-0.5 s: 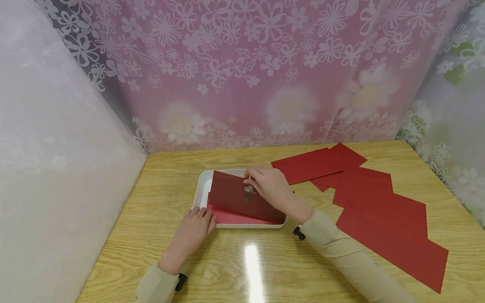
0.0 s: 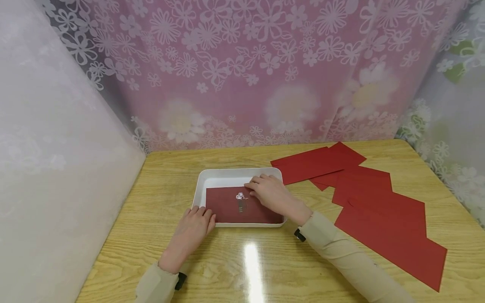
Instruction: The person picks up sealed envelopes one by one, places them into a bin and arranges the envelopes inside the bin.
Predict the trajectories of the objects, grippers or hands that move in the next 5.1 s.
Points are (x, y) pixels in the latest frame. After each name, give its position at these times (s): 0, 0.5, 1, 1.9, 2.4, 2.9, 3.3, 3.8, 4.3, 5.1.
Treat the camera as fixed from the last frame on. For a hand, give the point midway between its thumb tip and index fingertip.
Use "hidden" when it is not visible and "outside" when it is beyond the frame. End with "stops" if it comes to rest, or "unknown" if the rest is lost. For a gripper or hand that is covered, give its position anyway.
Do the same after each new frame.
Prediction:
red envelope: (390, 239) (390, 239) (390, 239) (390, 239) (390, 239) (389, 238) (388, 241) (387, 229) (377, 219) (326, 191)
right hand: (253, 189) (265, 185) (303, 185) (375, 205) (394, 226) (393, 228) (392, 225) (386, 205) (379, 201) (326, 172)

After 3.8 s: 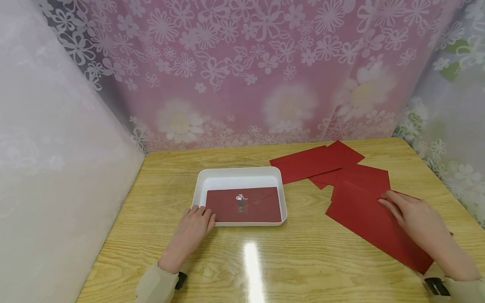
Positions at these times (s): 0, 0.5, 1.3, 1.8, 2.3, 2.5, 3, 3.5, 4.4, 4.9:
red envelope: (385, 226) (376, 215) (326, 189) (277, 181) (247, 186) (245, 193) (243, 202) stops
right hand: (384, 203) (377, 199) (324, 170) (279, 163) (248, 168) (244, 176) (246, 187) (258, 185) (328, 167) (369, 175)

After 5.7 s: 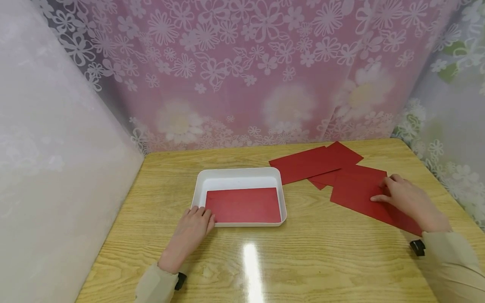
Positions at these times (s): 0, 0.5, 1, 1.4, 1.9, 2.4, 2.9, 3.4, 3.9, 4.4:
red envelope: (376, 202) (373, 205) (367, 201) (364, 198) (344, 185) (294, 177) (251, 175) (243, 201) (242, 205) (242, 205)
right hand: (381, 195) (380, 194) (371, 181) (363, 177) (345, 166) (302, 158) (266, 161) (252, 182) (256, 189) (285, 167)

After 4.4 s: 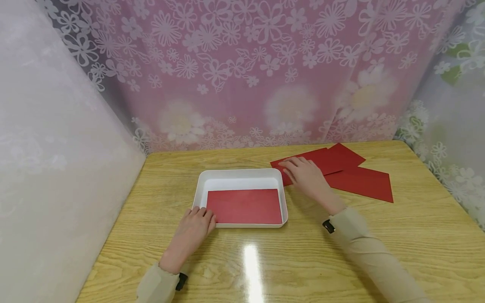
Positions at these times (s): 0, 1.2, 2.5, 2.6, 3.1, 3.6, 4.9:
red envelope: (313, 162) (312, 168) (323, 183) (323, 184) (326, 192) (329, 199) (332, 203)
right hand: (286, 169) (323, 178) (332, 196) (333, 198) (335, 207) (337, 214) (341, 197)

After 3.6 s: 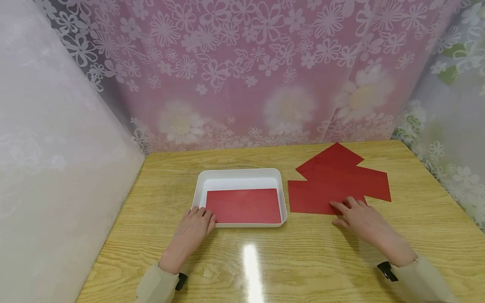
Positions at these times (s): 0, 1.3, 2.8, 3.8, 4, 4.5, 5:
red envelope: (327, 198) (331, 202) (327, 178) (248, 185) (242, 190) (241, 203) (242, 206)
right hand: (336, 214) (339, 196) (339, 161) (259, 171) (250, 176) (250, 188) (261, 186)

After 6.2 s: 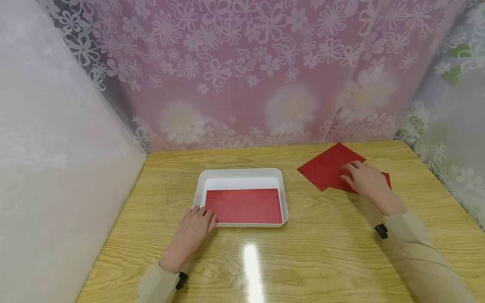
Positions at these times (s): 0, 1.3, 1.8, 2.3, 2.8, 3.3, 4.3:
red envelope: (352, 180) (342, 193) (338, 198) (333, 203) (333, 203) (336, 210) (331, 204)
right hand: (345, 173) (339, 197) (335, 202) (332, 206) (338, 195) (342, 203) (335, 185)

